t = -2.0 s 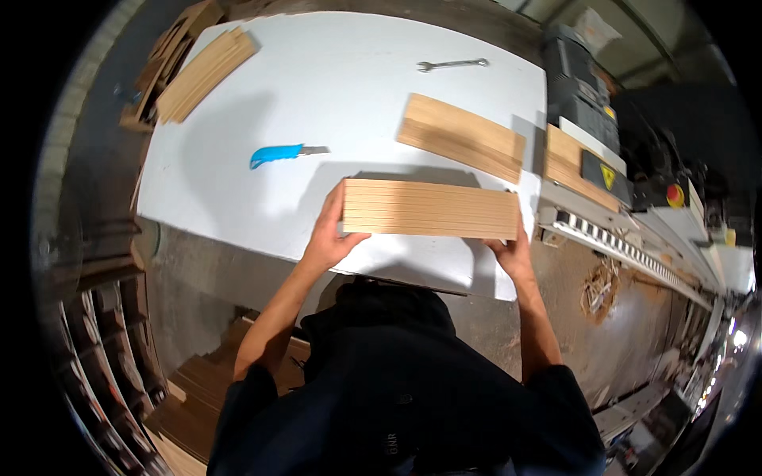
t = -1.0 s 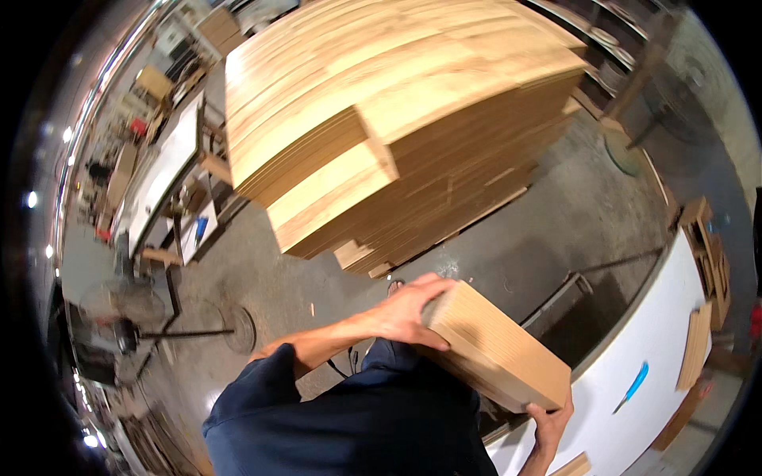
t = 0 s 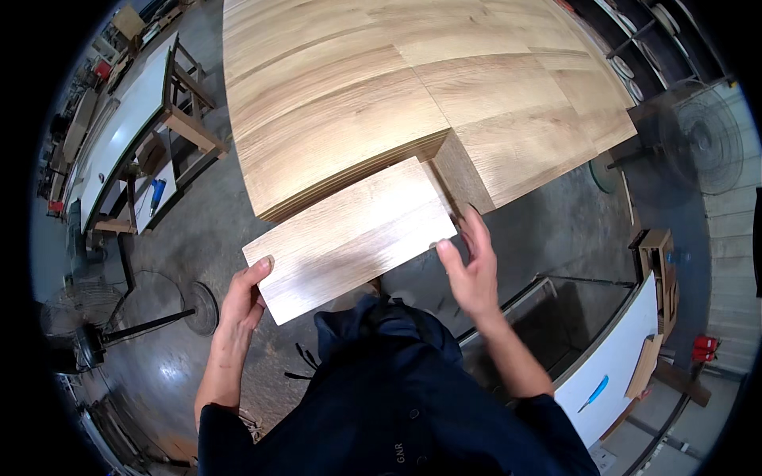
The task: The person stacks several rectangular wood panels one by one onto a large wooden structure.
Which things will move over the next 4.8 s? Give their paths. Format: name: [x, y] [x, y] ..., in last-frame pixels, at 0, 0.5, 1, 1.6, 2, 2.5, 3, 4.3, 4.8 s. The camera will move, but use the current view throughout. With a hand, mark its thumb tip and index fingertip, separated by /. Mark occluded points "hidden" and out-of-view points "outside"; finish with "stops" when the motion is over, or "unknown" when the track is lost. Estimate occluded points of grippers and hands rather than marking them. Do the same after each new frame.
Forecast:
thick stack of wood panels: [350, 238] [350, 213] [338, 216] [343, 199] [289, 144] hidden hidden hidden hidden
small stack of wood panels: [537, 462] [537, 462] [537, 462] [537, 462] [537, 462] [527, 464] [549, 447] [589, 453] [589, 453]
left hand: [265, 260]/[278, 257] [281, 231]/[289, 228] [280, 222]/[292, 221] [243, 205]/[252, 198] [326, 279]/[327, 287] [473, 264]/[465, 267] [548, 405]/[554, 398] [556, 472]/[582, 473] [566, 465]/[583, 465]
right hand: [441, 244]/[467, 211] [493, 225]/[490, 210] unknown

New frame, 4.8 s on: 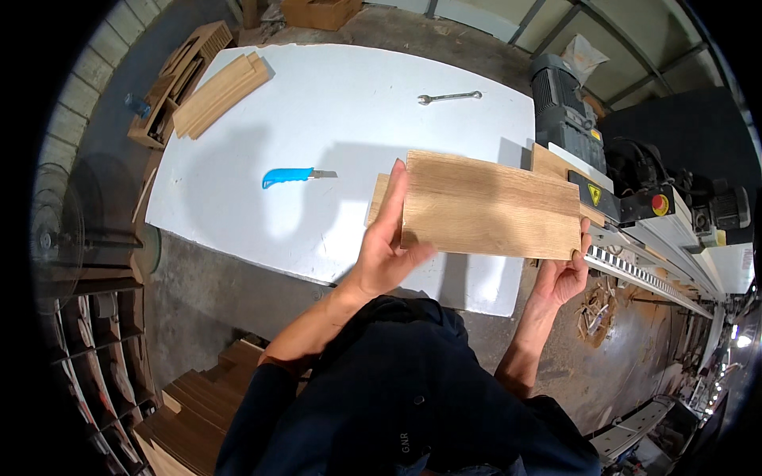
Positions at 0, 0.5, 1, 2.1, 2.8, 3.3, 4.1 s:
rectangular wood panel: [492, 206] [474, 214] [447, 227] [451, 243] [451, 243] [451, 243] hidden
rectangular wood panel: [555, 169] [555, 169] [555, 169] [477, 203] [455, 185] [445, 223] [433, 222]
rectangular wood panel: hidden hidden hidden [563, 184] [563, 184] [563, 184] [503, 189]
left hand: [430, 238]/[410, 173] [386, 238]/[396, 180] [394, 209]/[388, 205] [391, 217]/[412, 200] [364, 214]/[364, 178] [382, 207]/[388, 208] [427, 202]/[430, 189]
right hand: [574, 257]/[587, 224] [548, 251]/[560, 225] [524, 230]/[516, 226] [562, 226]/[530, 192] [505, 211]/[505, 192] [522, 224]/[514, 220] [455, 224]/[451, 218]

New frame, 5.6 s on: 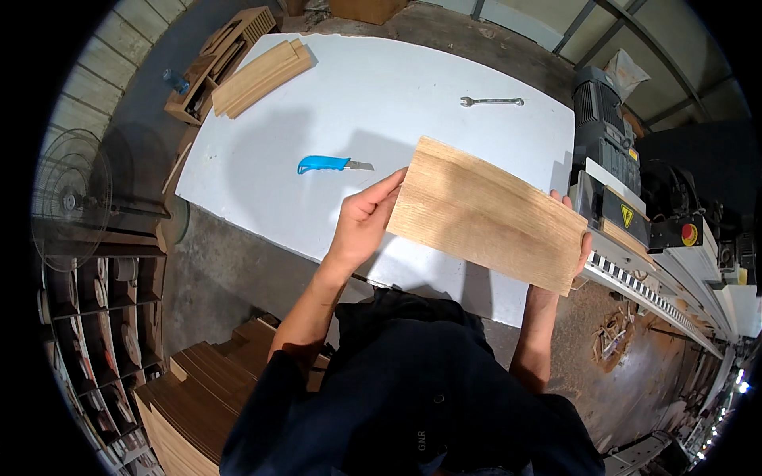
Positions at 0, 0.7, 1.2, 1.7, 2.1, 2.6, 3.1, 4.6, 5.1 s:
small stack of wood panels: hidden hidden hidden hidden hidden hidden hidden [467, 226] [475, 211]
rectangular wood panel: [486, 214] [483, 220] [479, 230] [472, 218] [465, 220] [465, 220] [465, 220] hidden hidden
rectangular wood panel: [624, 238] [624, 238] [624, 238] [596, 200] [562, 205] [516, 223] [493, 218] [478, 221] hidden
left hand: [402, 202]/[405, 168] [389, 200]/[403, 179] [417, 211]/[419, 208] [419, 193]/[410, 173] [470, 214]/[472, 200] [430, 218]/[450, 207] [419, 213]/[405, 176] [425, 205]/[418, 202] [419, 216]/[410, 182]
right hand: [591, 237]/[564, 201] [585, 241]/[562, 204] [546, 252]/[512, 254] [582, 219]/[570, 220] [528, 229]/[525, 221] [579, 227]/[564, 195] [590, 235]/[567, 191] [519, 232]/[517, 240] [515, 249]/[530, 231]

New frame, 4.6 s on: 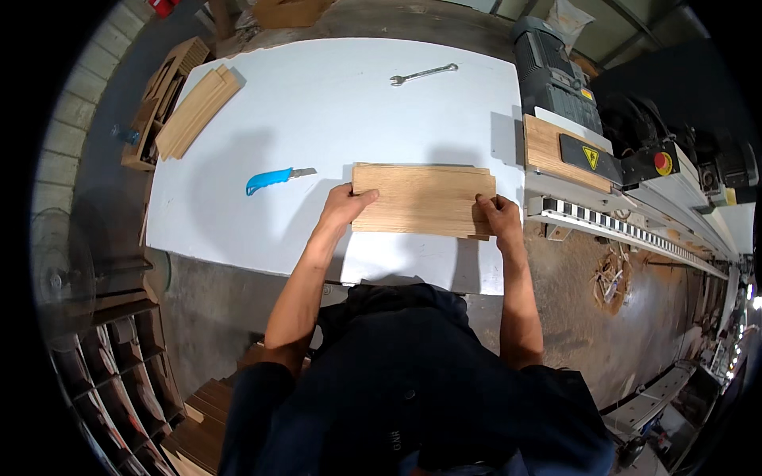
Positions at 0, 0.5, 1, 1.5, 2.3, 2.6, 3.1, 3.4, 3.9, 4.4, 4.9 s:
small stack of wood panels: [424, 205] [427, 188] [421, 200] [435, 194] [374, 354] hidden hidden hidden hidden hidden hidden
thin bunch of wood panels: hidden hidden hidden hidden hidden [405, 273] [409, 243] [391, 236] [362, 460] outside outside
rectangular wood panel: hidden hidden hidden hidden hidden hidden hidden hidden [412, 408] [402, 309] [396, 237]
left hand: [376, 194]/[370, 192] [370, 207]/[353, 175] [371, 220]/[342, 182] [388, 220]/[357, 185] [366, 398]/[355, 392] [368, 317]/[364, 314] [387, 300]/[375, 294] [383, 304]/[372, 302] outside outside outside
right hand: [480, 199]/[481, 207] [479, 217]/[491, 195] [479, 224]/[494, 197] [491, 209]/[496, 195] [392, 290]/[385, 280] [425, 216]/[431, 217] [446, 181]/[446, 177] [433, 165]/[425, 163] [334, 446]/[313, 440] outside [377, 278]/[325, 247]

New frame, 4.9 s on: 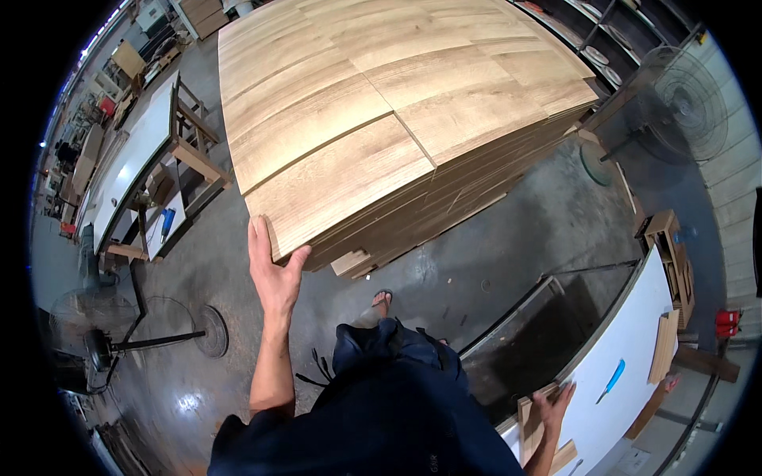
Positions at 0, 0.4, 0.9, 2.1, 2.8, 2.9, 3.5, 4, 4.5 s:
rectangular wood panel: [536, 419] [535, 417] [540, 360] [331, 186] [336, 188] [334, 184] hidden hidden hidden
few stacked wood panels: [563, 458] [563, 458] [563, 458] [563, 458] [563, 458] [563, 458] [563, 458] [563, 458] [557, 475]
left hand: [302, 250]/[260, 217] [301, 249]/[251, 219] [475, 346]/[471, 304] [307, 259]/[264, 218] [302, 256]/[262, 218] [296, 257]/[253, 225] [478, 312]/[489, 300] [523, 386]/[524, 378] [547, 386]/[548, 379]
right hand: [534, 395]/[570, 379] [511, 437]/[555, 406] [526, 391]/[556, 344] [377, 217]/[358, 188] [401, 205]/[396, 181] [416, 215]/[414, 188] [515, 406]/[522, 403] [498, 461]/[499, 463] [524, 462]/outside

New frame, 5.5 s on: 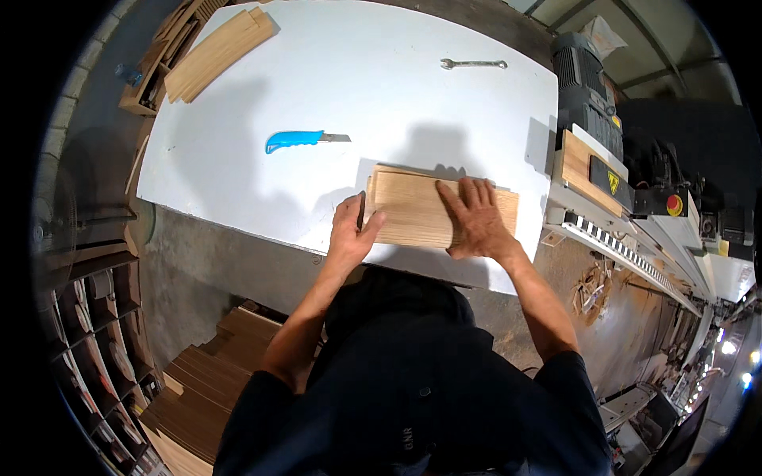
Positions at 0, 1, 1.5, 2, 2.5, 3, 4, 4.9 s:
rectangular wood panel: [583, 170] [559, 175] [454, 204] [433, 204] [426, 204] [440, 211] hidden hidden
rectangular wood panel: hidden hidden hidden [626, 213] [626, 213] [552, 177] [440, 211] [463, 214]
left hand: [383, 217]/[369, 196] [435, 218]/[434, 205] [392, 202]/[396, 192] [377, 194]/[369, 192] [370, 198]/[352, 186] [438, 216]/[429, 186] [384, 204]/[381, 196] [370, 202]/[367, 192]
right hand: [458, 251]/[445, 182] [521, 185]/[516, 184] [480, 226]/[474, 225] [497, 214]/[496, 213] [544, 183]/[534, 182] [519, 190]/[515, 185] [492, 206]/[488, 214] [485, 206]/[483, 206]

